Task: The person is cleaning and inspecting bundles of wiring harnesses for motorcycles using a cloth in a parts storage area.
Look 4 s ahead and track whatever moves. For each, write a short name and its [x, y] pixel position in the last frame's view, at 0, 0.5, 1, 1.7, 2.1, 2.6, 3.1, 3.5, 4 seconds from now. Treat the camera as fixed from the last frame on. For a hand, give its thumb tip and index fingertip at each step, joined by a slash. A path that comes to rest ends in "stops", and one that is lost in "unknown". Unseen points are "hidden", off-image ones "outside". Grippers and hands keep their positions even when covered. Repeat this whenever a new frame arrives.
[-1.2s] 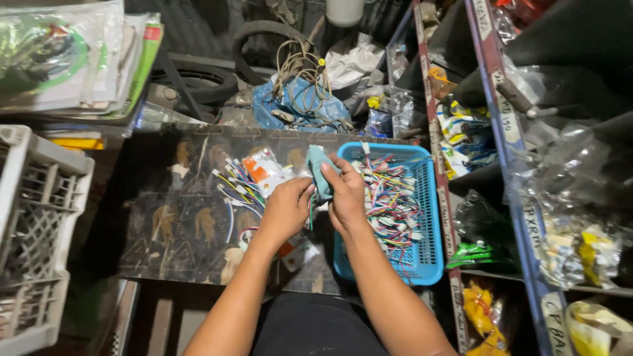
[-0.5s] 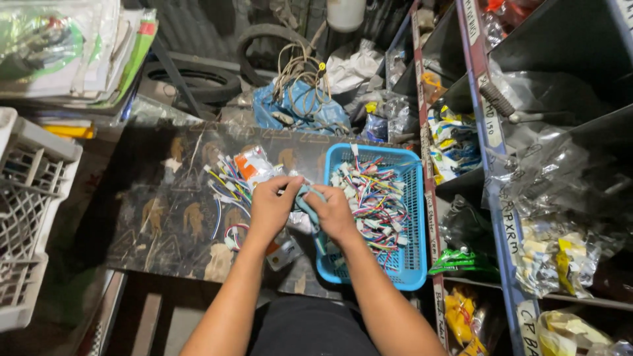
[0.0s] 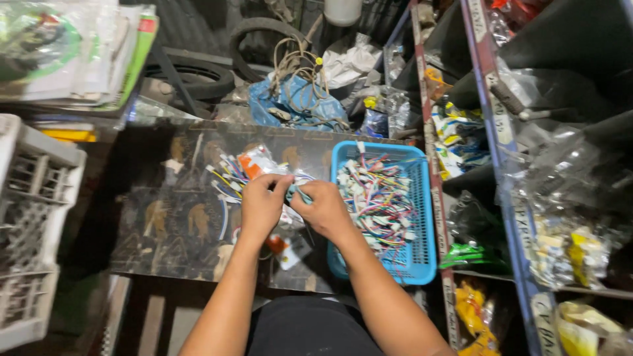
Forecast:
teal cleaning cloth: [298, 194] [265, 197] [245, 206] [266, 202] [282, 202] [292, 200] [323, 197] [294, 205] [313, 206]
multicolored wiring harness with white connectors: [291, 190] [254, 202] [230, 209] [255, 196] [271, 191] [276, 192] [283, 190] [276, 192] [292, 200]
left hand: [289, 179]/[290, 183] [250, 177]/[249, 174] [250, 177]/[246, 172] [263, 190]/[258, 193] [273, 194]/[270, 191] [270, 191]/[272, 187] [267, 191]/[269, 187] [281, 195]/[282, 183] [301, 202]/[293, 194]
right hand: [294, 194]/[304, 206] [260, 198]/[266, 206] [237, 191]/[237, 201] [253, 199]/[267, 211] [272, 203]/[275, 199] [288, 205]/[291, 197] [314, 199]/[315, 193] [305, 188]/[301, 185] [313, 204]/[316, 199]

